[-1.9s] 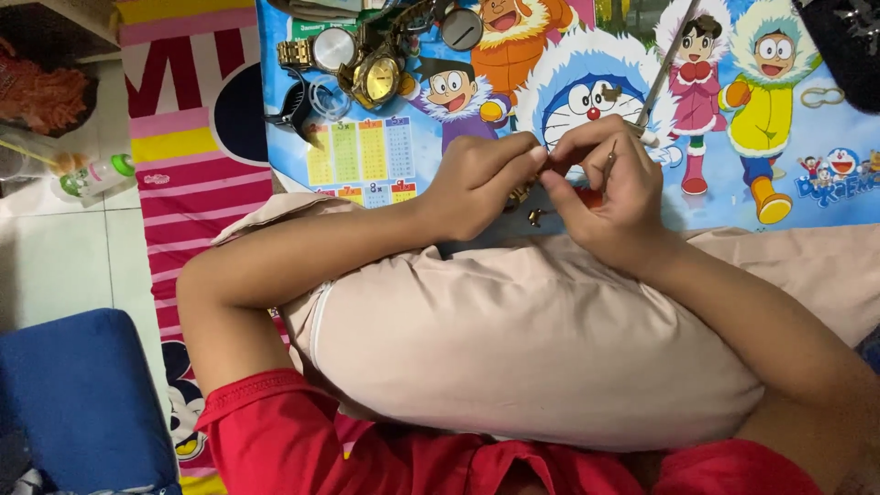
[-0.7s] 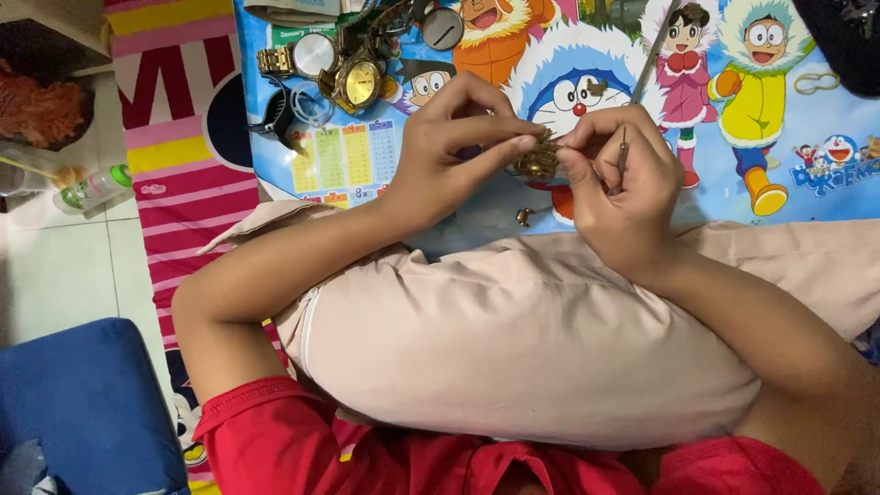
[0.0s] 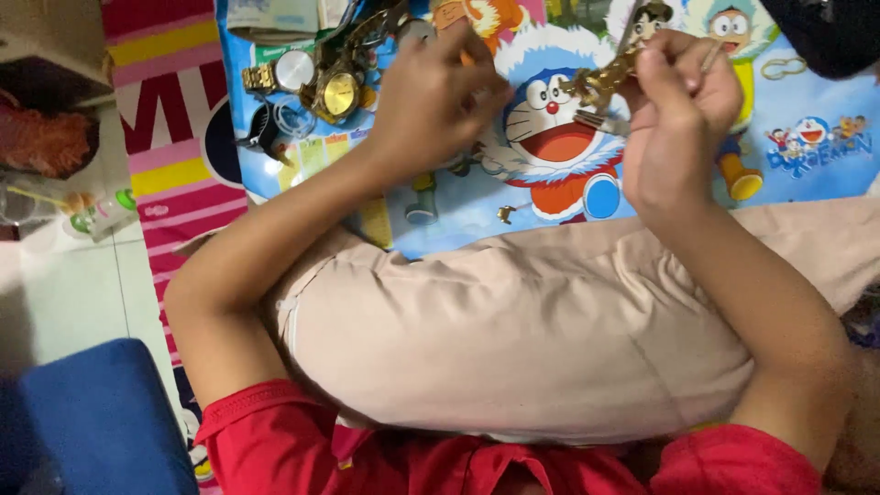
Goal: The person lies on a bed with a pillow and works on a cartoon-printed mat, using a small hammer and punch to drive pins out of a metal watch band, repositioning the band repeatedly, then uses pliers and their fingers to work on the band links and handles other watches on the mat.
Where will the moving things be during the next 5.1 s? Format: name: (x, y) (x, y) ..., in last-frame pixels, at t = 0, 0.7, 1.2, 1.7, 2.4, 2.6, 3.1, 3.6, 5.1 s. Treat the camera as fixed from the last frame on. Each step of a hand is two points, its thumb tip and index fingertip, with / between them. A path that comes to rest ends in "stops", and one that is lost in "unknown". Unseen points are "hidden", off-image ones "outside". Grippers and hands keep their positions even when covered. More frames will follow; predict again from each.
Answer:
thin metal pin punch: (711, 58) (720, 50) (720, 45) (720, 41) (700, 54) (698, 54) (699, 54) (705, 51) (694, 66)
right hand: (647, 66)/(688, 92) (652, 62)/(696, 87) (655, 52)/(692, 80) (647, 55)/(681, 78) (634, 67)/(672, 89) (631, 67)/(672, 90) (632, 67)/(657, 83) (635, 63)/(658, 79) (629, 72)/(656, 88)

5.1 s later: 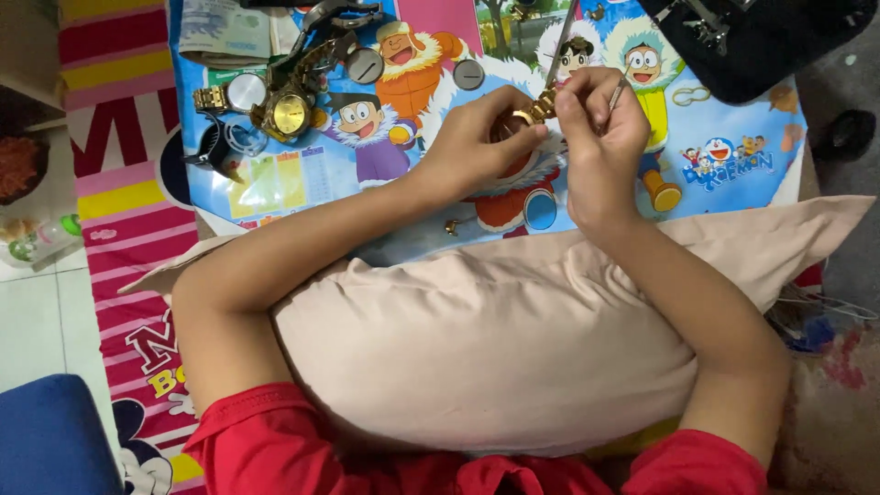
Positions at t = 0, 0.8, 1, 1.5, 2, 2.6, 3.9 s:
gold metal watch band with empty case: (529, 115) (515, 127) (511, 127) (516, 130) (536, 117) (543, 119) (553, 119)
thin metal pin punch: (616, 95) (602, 101) (589, 116) (593, 99) (634, 82) stops
left hand: (539, 134)/(531, 123) (532, 133)/(531, 127) (535, 136)/(532, 122) (542, 151)/(537, 115) (496, 104)/(522, 88) (505, 145)/(531, 102) (527, 143)/(538, 113)
right hand: (564, 101)/(587, 113) (573, 110)/(581, 128) (568, 126)/(572, 150) (558, 115)/(564, 111) (585, 90)/(610, 103) (582, 90)/(604, 101) (586, 94)/(613, 104)

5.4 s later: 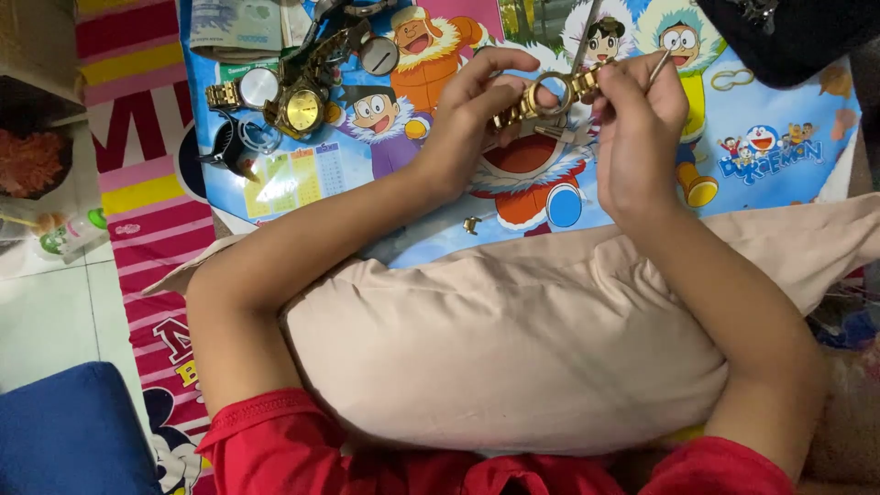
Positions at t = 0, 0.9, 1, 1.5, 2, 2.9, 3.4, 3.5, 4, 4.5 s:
gold metal watch band with empty case: (549, 95) (513, 104) (513, 101) (509, 111) (523, 109) (540, 149) (531, 157) (527, 157) (538, 97) (549, 98)
thin metal pin punch: (659, 66) (594, 97) (587, 100) (553, 117) (604, 88) (629, 83) (620, 89) (621, 86) (564, 121) (561, 126)
left hand: (513, 91)/(532, 66) (520, 96)/(533, 109) (513, 93)/(527, 103) (512, 93)/(524, 112) (522, 104)/(534, 114) (551, 146)/(554, 140) (544, 138)/(556, 149) (545, 132)/(554, 146) (536, 95)/(544, 105) (544, 96)/(551, 111)
right hand: (610, 76)/(633, 94) (575, 119)/(582, 147) (568, 142)/(574, 165) (555, 133)/(557, 158) (593, 102)/(575, 120) (571, 116)/(615, 119) (566, 121)/(606, 126) (568, 122)/(608, 123) (580, 144)/(573, 153) (566, 144)/(561, 153)

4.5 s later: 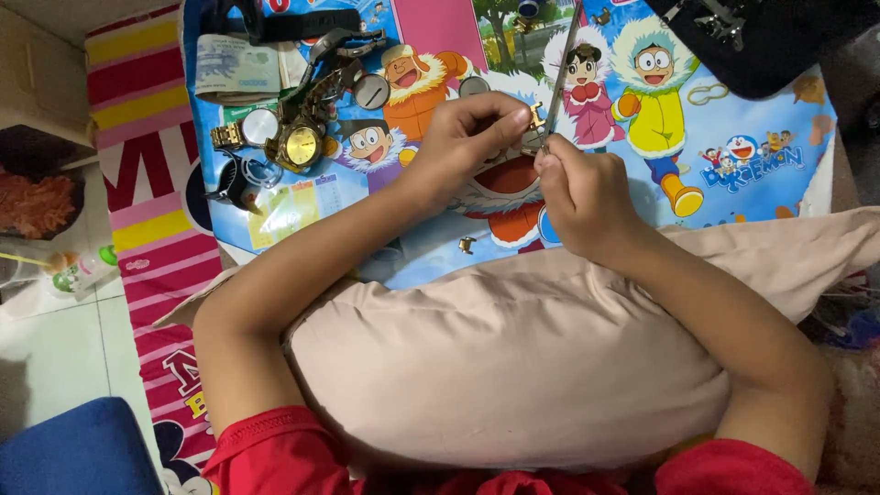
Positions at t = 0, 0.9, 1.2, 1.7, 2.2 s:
right hand: (547, 163)/(543, 171) (553, 150)/(543, 183) (550, 153)/(541, 188) (547, 152)/(539, 189) (537, 162)/(545, 202)

